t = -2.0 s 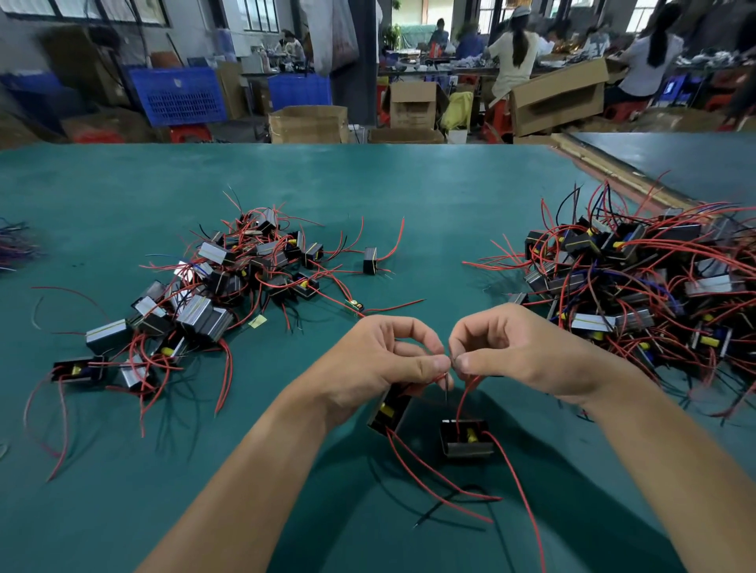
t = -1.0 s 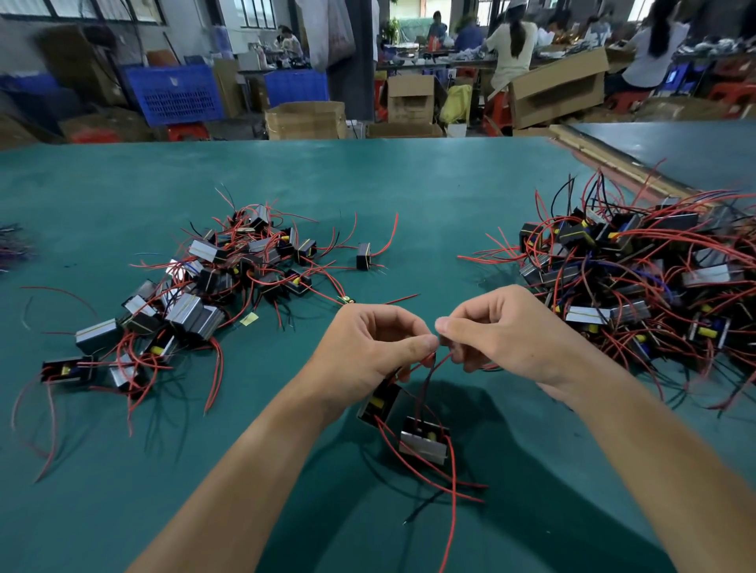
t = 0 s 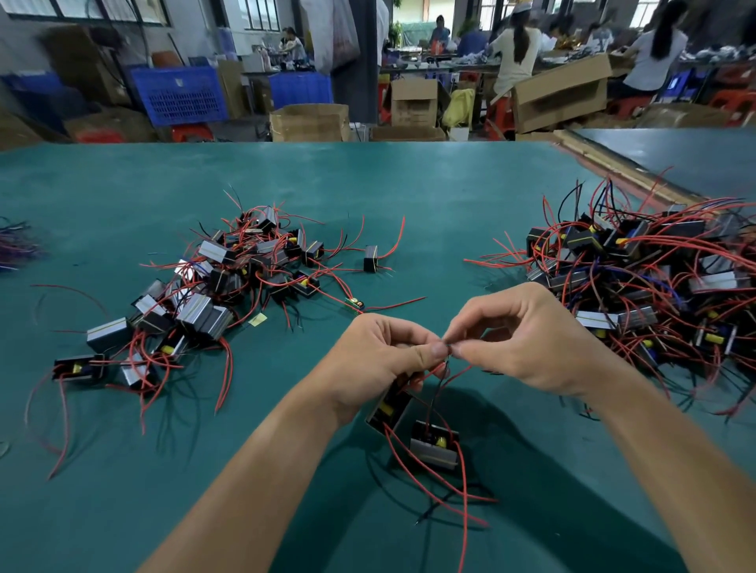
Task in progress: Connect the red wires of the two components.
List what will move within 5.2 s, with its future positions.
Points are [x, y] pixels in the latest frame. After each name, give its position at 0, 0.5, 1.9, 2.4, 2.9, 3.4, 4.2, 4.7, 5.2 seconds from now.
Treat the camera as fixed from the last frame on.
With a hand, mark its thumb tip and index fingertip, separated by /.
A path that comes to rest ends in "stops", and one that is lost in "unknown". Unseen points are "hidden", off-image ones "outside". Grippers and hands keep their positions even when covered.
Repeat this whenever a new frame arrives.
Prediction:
black and silver component with red wires: [435, 445] [434, 449] [436, 434] [434, 435] [438, 432] [455, 427] stops
left hand: [450, 352]/[452, 361] [449, 362]/[444, 361] [431, 337]/[415, 330] [429, 358]/[426, 348] [421, 347]/[422, 345] [419, 351]/[417, 323] [425, 358]/[425, 341] [414, 348]/[420, 345] [431, 350]/[427, 349]
right hand: [449, 349]/[446, 349] [451, 367]/[456, 357] [458, 333]/[453, 327] [451, 370]/[441, 361] [446, 335]/[440, 347] [447, 330]/[443, 344] [431, 351]/[443, 367] [429, 354]/[435, 361] [444, 342]/[451, 342]

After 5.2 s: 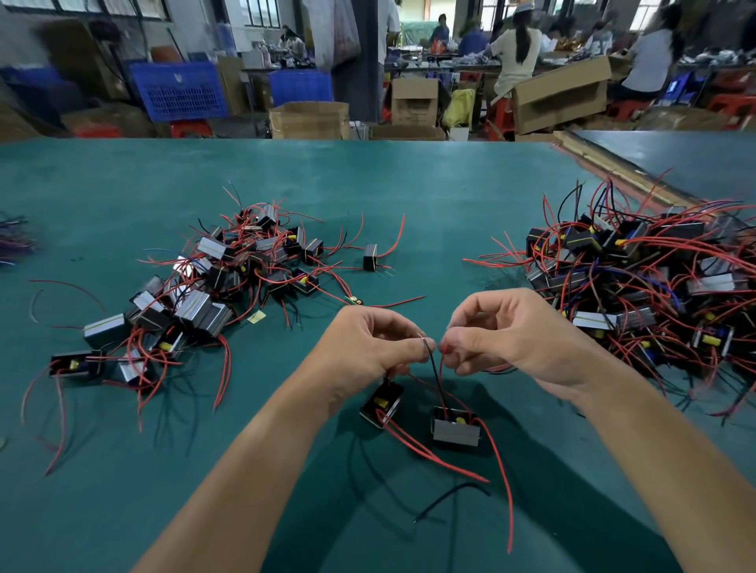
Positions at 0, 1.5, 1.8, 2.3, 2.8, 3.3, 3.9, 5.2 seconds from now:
black and silver component with red wires: [382, 403] [407, 402] [407, 403] [404, 404] [401, 407] [394, 402] [395, 405] [387, 401]
black and silver component with red wires: [455, 429] [456, 429] [455, 429] [456, 429] [449, 435] [434, 430] [434, 431] [432, 423]
left hand: [431, 349]/[427, 348] [443, 353]/[445, 352] [441, 350]/[442, 352] [437, 357]/[441, 356] [441, 355]/[436, 361] [437, 340]/[437, 353] [433, 344]/[437, 355] [431, 332]/[427, 350]
right hand: [444, 341]/[451, 341] [441, 336]/[450, 327] [442, 333]/[444, 334] [444, 346]/[439, 346] [441, 355]/[448, 352] [447, 355]/[438, 342] [443, 358]/[438, 343] [441, 332]/[448, 348]

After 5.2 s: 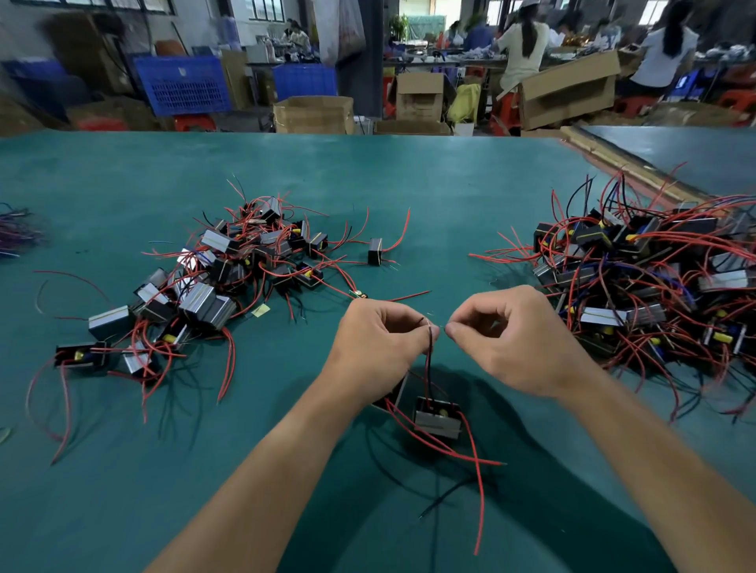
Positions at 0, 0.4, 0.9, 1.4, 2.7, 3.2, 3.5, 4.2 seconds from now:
black and silver component with red wires: [437, 418] [433, 428] [429, 433] [422, 425] stops
left hand: [437, 326]/[433, 345] [442, 338]/[446, 345] [441, 346]/[444, 352] [445, 334]/[447, 347] [438, 332]/[437, 345] [455, 344]/[453, 359] [450, 340]/[449, 355] [453, 342]/[455, 351]
right hand: [447, 327]/[454, 343] [450, 324]/[450, 322] [448, 340]/[452, 341] [444, 334]/[463, 352] [446, 329]/[446, 323] [460, 351]/[473, 356] [456, 338]/[469, 350] [457, 341]/[468, 347]

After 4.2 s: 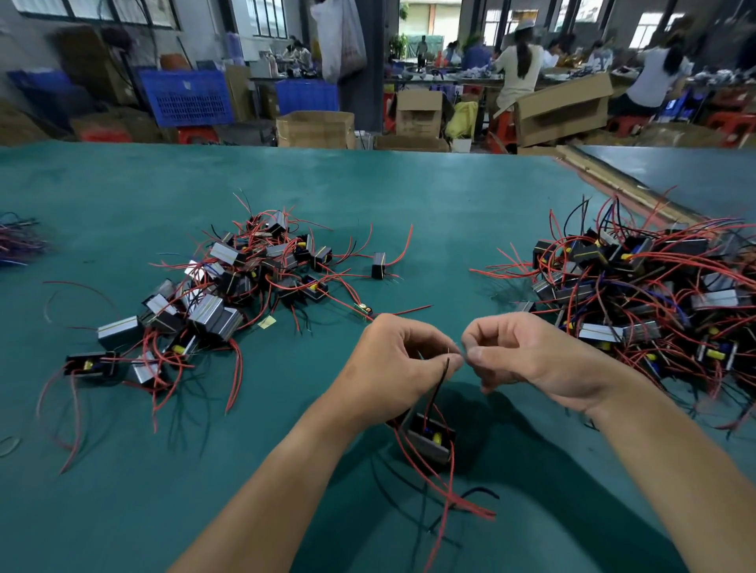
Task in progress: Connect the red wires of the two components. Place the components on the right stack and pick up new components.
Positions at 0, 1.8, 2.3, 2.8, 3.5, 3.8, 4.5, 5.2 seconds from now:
black and silver component with red wires: [313, 288] hidden hidden hidden [408, 386] [404, 373] [403, 361] [402, 358]
black and silver component with red wires: hidden hidden [403, 312] [410, 344] [459, 387] [476, 437] [472, 445] [474, 389]
right hand: [461, 355]/[472, 362] [311, 294]/[312, 233] [396, 356]/[409, 275] [416, 373]/[423, 361] [447, 356]/[450, 343] [443, 361]/[443, 359] [484, 460]/[469, 452] [448, 336]/[449, 349]

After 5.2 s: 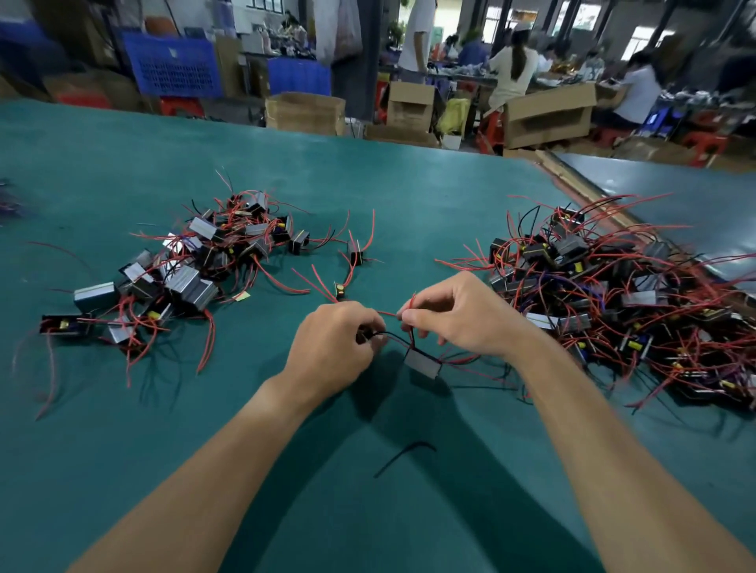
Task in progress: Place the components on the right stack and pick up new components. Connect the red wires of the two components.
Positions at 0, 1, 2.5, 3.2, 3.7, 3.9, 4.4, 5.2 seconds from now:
black and silver component with red wires: [423, 363] [429, 372] [438, 371] [437, 380] [440, 384] [441, 385] [440, 386] [436, 381]
left hand: [384, 336]/[384, 328] [361, 323]/[370, 319] [374, 319]/[382, 317] [370, 326]/[380, 327] [384, 327]/[360, 342] [393, 332]/[391, 324] [389, 320]/[393, 324] [399, 329]/[404, 330]
right hand: [404, 316]/[404, 327] [399, 322]/[400, 337] [403, 321]/[397, 330] [396, 326]/[387, 332] [400, 327]/[389, 335] [397, 325]/[396, 323] stops

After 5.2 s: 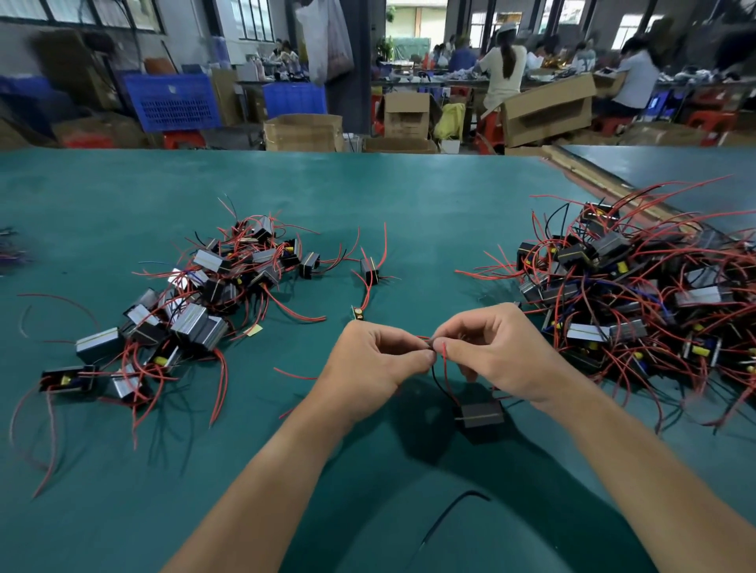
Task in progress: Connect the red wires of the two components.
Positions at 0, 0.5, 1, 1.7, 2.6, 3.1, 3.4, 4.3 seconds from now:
black and silver component with red wires: [480, 413] [482, 417] [482, 419] [478, 414] [449, 420] [438, 423] [436, 423] [434, 417]

